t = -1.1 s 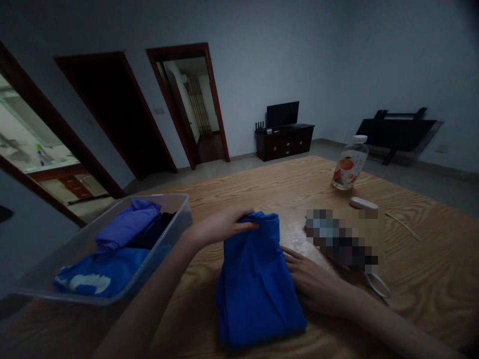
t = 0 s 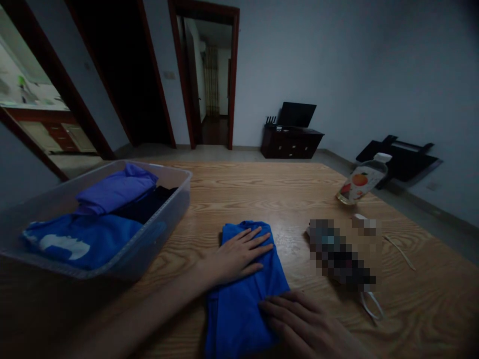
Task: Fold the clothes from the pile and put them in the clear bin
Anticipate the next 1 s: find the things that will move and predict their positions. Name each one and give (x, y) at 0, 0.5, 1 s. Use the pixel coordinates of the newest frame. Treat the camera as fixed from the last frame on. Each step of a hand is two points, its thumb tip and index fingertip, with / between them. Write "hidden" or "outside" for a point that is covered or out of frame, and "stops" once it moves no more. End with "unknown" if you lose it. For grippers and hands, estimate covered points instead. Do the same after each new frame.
plain blue folded garment: (245, 287) (248, 305) (252, 288)
left hand: (263, 271)/(274, 250) (232, 271)/(250, 273) (231, 262)/(238, 250)
right hand: (281, 341)/(263, 327) (262, 278)/(257, 275) (266, 254)/(260, 245)

